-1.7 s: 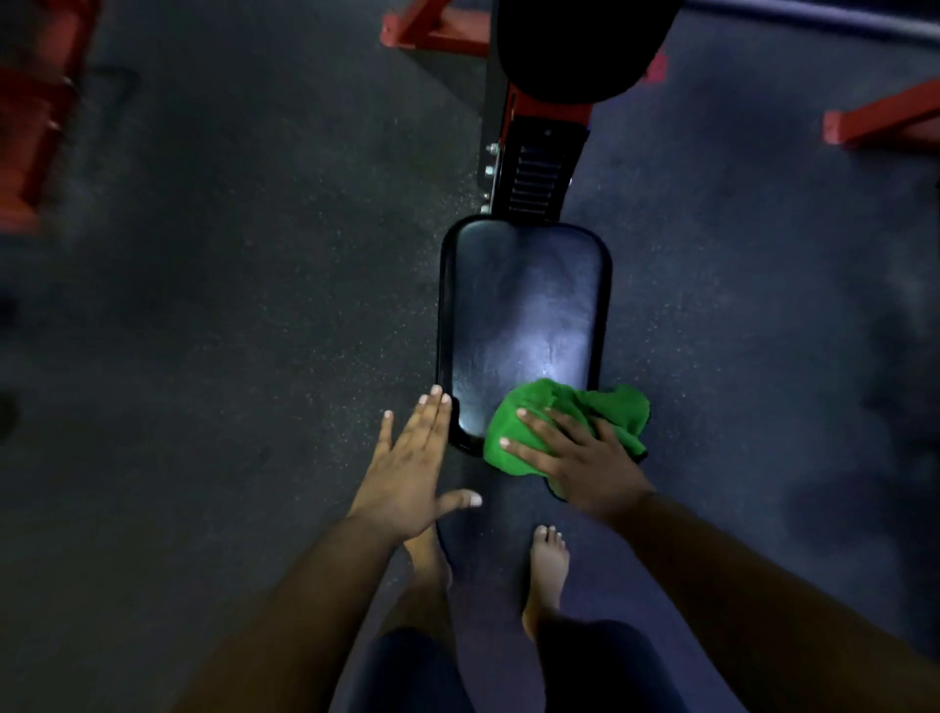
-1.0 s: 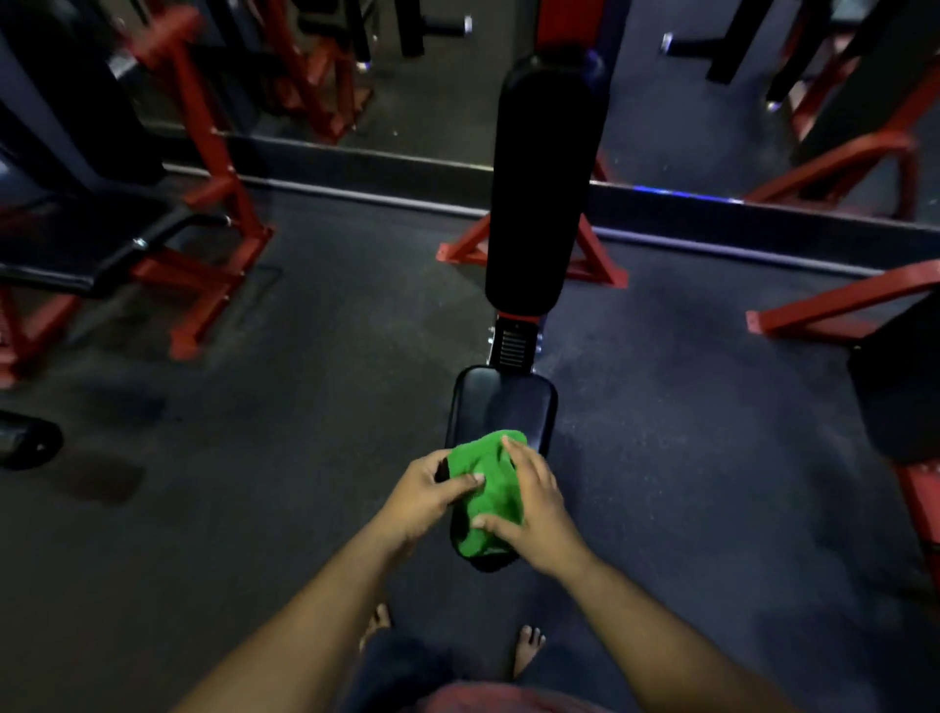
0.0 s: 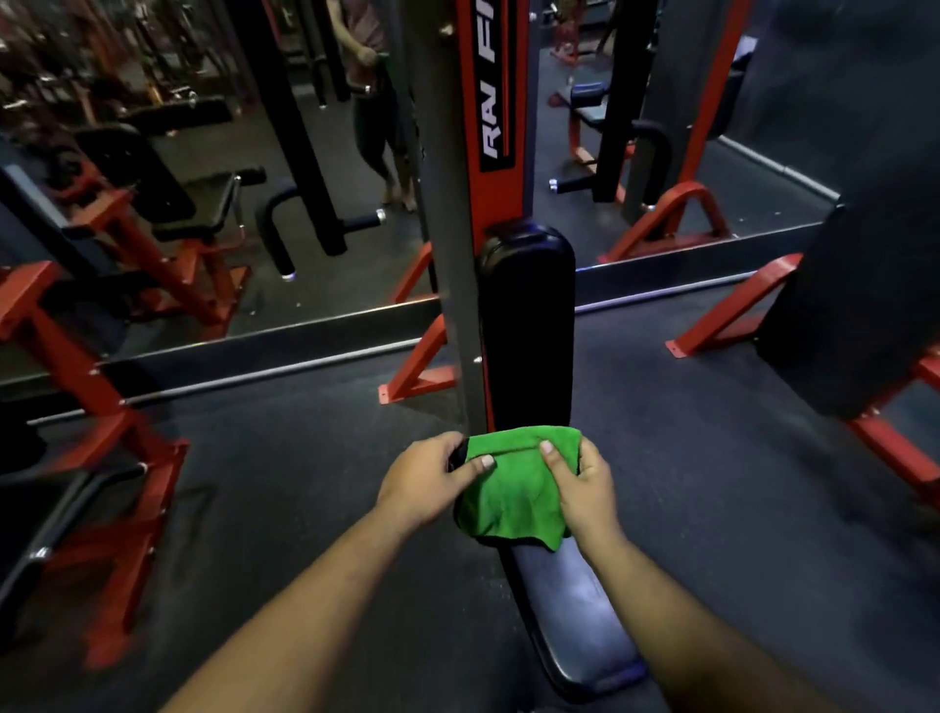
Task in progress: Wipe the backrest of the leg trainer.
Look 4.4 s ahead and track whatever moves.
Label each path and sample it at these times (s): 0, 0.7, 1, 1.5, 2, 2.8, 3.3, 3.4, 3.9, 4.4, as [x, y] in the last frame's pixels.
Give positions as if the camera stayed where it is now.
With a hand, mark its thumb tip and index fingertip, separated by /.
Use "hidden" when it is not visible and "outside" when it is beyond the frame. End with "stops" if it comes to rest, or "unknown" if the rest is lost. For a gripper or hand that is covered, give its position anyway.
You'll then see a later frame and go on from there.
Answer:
green cleaning cloth: [519, 484] [498, 296] [512, 275] [523, 325] [556, 329] [540, 417] [528, 359] [521, 314] [514, 433] [543, 359]
left hand: [489, 458]/[457, 468] [506, 251]/[504, 243] [507, 213]/[522, 219] [536, 258]/[581, 226] [538, 269]/[585, 244] [539, 275]/[579, 256] [541, 269]/[581, 247] stops
right hand: [544, 449]/[548, 447] [515, 285]/[567, 285] [490, 252]/[546, 244] [518, 297]/[562, 301] [563, 309]/[581, 309] [561, 393]/[578, 409] [550, 340]/[571, 356] [531, 289]/[566, 299] [521, 419]/[544, 437] [564, 332]/[585, 339]

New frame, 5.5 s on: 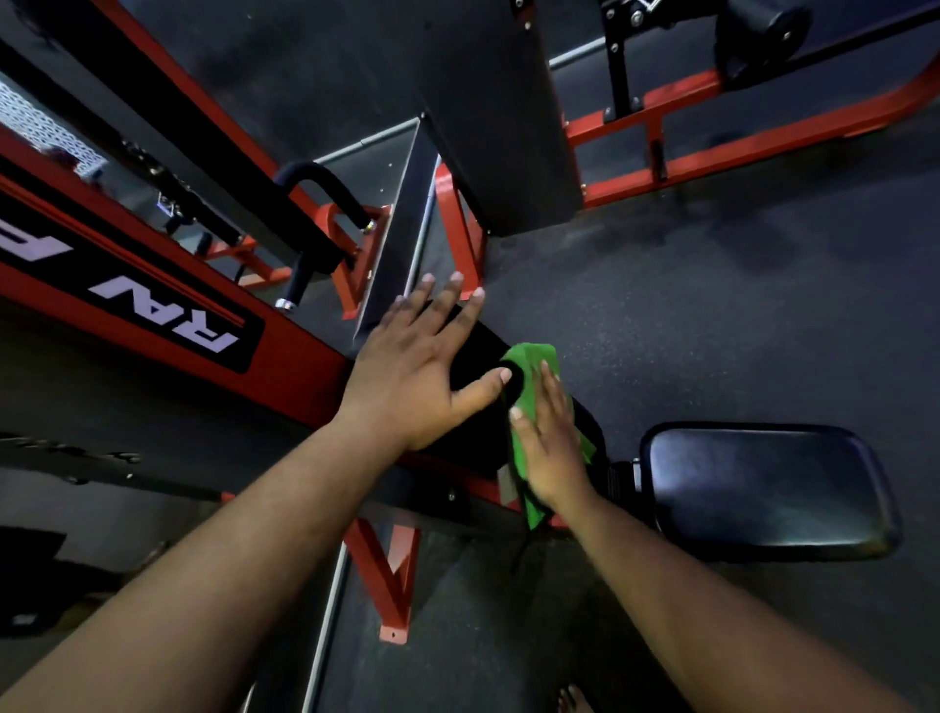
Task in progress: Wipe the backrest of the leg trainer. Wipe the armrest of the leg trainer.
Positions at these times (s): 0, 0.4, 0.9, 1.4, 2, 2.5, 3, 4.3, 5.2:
green cleaning cloth: [540, 426] [540, 408] [569, 430] [572, 427] [518, 426] [410, 369] [444, 507] hidden hidden
left hand: [503, 366]/[474, 286] [510, 384]/[488, 315] [509, 408]/[495, 371] [514, 403]/[495, 369] [475, 337]/[458, 250] [344, 381]/[300, 366] [401, 539]/[419, 530] unknown
right hand: [515, 403]/[533, 359] [523, 373]/[531, 349] [561, 399]/[573, 387] [568, 388]/[571, 390] [501, 394]/[532, 382] [387, 435]/[366, 381] [459, 583]/[418, 537] unknown

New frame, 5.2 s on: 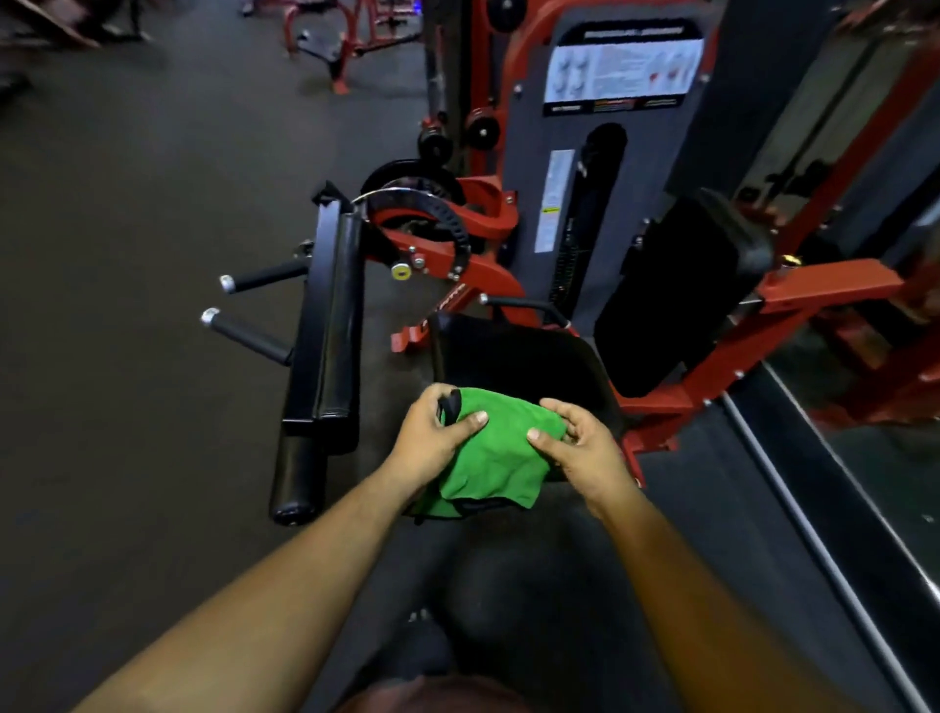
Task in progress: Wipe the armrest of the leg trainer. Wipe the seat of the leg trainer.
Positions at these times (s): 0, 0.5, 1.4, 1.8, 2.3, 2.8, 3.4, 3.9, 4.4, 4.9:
green cleaning cloth: [492, 453] [345, 386] [350, 266] [367, 268] [358, 253] [373, 285] [362, 303] [365, 377] [410, 403] [489, 397]
left hand: [484, 417]/[464, 409] [328, 344]/[319, 353] [358, 282]/[332, 269] [358, 286]/[339, 268] [356, 285]/[337, 272] [357, 286]/[337, 272] [343, 286]/[324, 274] [333, 343]/[311, 333] [387, 402]/[373, 383] [455, 384]/[454, 384]
right hand: [529, 433]/[538, 407] [332, 371]/[362, 346] [337, 259]/[358, 236] [364, 251]/[374, 260] [351, 251]/[365, 234] [360, 267]/[349, 291] [363, 278]/[371, 274] [364, 365]/[363, 359] [398, 426]/[429, 361] [490, 367]/[494, 366]

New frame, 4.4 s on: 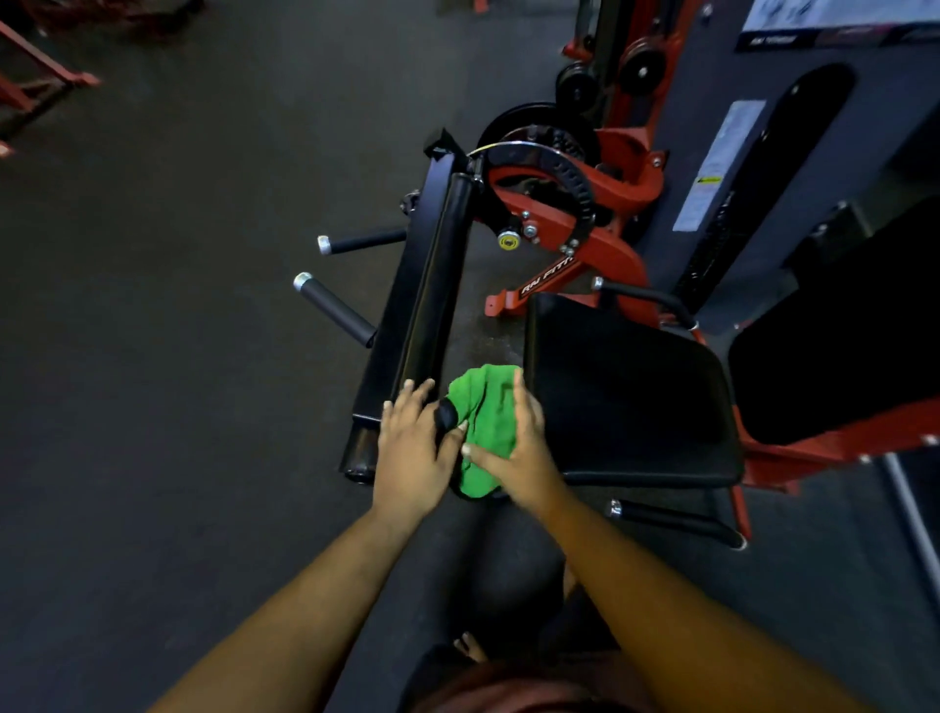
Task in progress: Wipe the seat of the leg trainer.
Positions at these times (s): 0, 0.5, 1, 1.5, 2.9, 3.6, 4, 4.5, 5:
green cleaning cloth: [483, 426] [575, 422] [569, 429] [560, 441] [581, 362] [595, 375] [618, 431] [619, 416] [627, 415]
left hand: [457, 423]/[446, 395] [538, 399]/[536, 396] [534, 435]/[508, 424] [525, 440]/[496, 428] [558, 393]/[531, 373] [564, 401]/[541, 376] [568, 404]/[547, 379] [567, 403]/[547, 376] [572, 400]/[550, 371]
right hand: [465, 451]/[513, 378] [583, 386]/[588, 385] [547, 449]/[539, 416] [549, 467]/[532, 439] [565, 373]/[561, 347] [579, 375]/[582, 349] [598, 433]/[608, 405] [601, 419]/[611, 392] [610, 416]/[617, 389]

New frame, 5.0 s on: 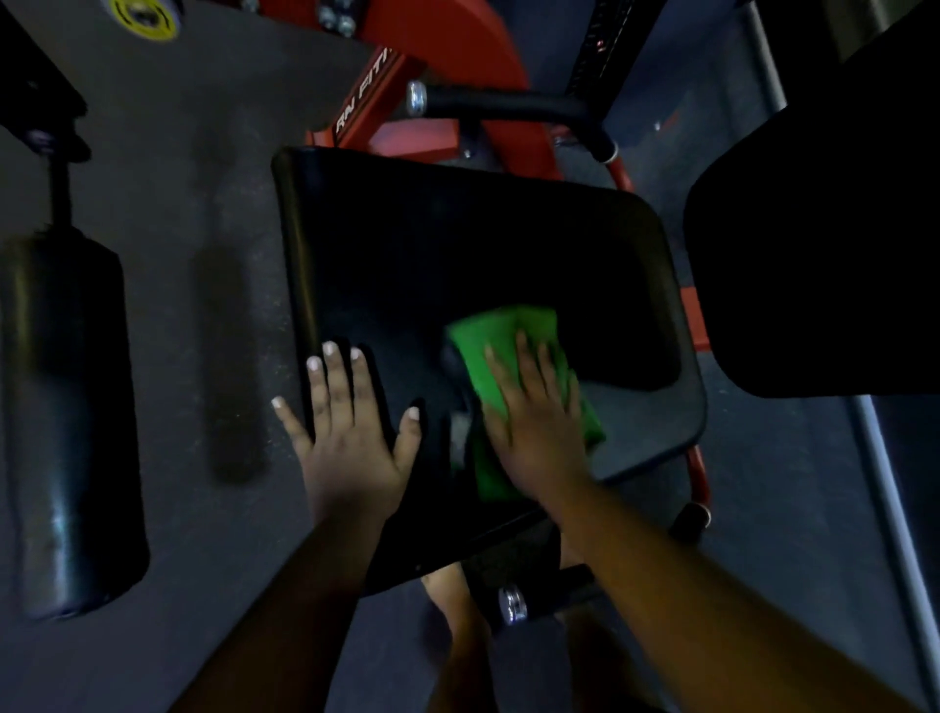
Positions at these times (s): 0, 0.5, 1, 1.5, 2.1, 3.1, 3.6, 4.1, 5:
green cleaning cloth: [521, 397] [562, 337] [572, 293] [621, 262] [657, 388] [608, 233] [501, 232] [356, 225] [411, 512]
left hand: [407, 407]/[348, 353] [485, 325]/[455, 262] [499, 340]/[481, 270] [499, 341]/[478, 274] [503, 340]/[480, 273] [493, 342]/[472, 277] [488, 333]/[452, 258] [372, 400]/[305, 357] [386, 628]/[307, 541]
right hand: [490, 408]/[496, 345] [542, 339]/[548, 287] [537, 290]/[561, 244] [601, 252]/[627, 223] [632, 379]/[651, 340] [573, 207]/[614, 179] [453, 227]/[479, 168] [320, 237]/[311, 172] [415, 585]/[351, 582]

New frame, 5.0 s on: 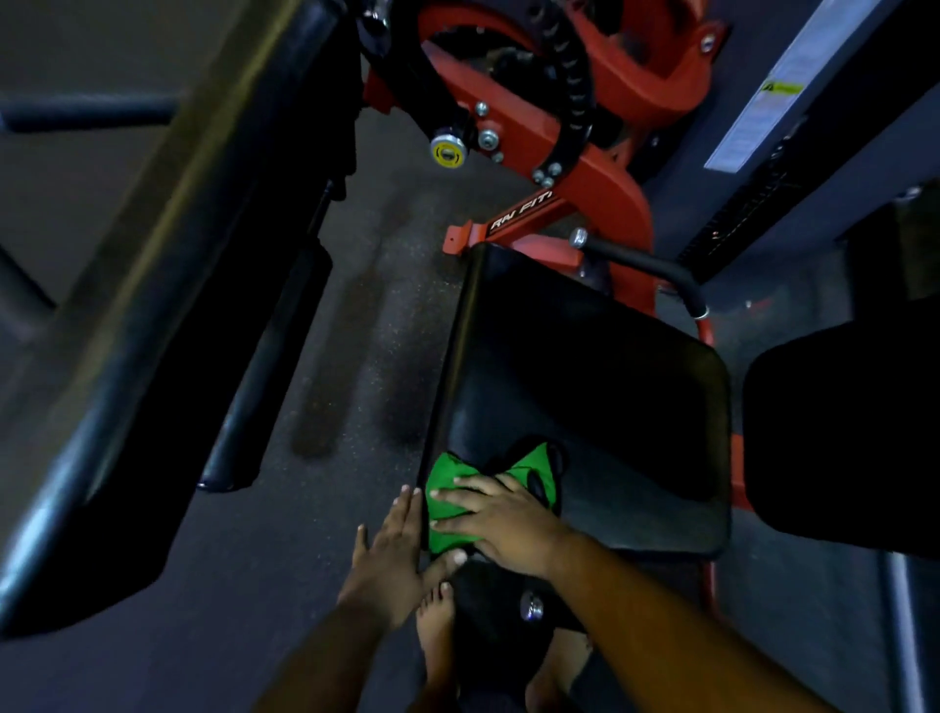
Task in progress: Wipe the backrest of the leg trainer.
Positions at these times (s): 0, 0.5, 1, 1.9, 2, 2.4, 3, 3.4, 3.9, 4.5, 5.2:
green cleaning cloth: [489, 495] [695, 579] outside outside outside outside outside outside outside outside outside
left hand: [464, 549]/[416, 485] [669, 599]/[693, 575] outside outside outside [851, 477]/[801, 465] outside outside outside outside outside
right hand: [474, 546]/[434, 525] [675, 600]/[774, 480] outside outside outside unknown

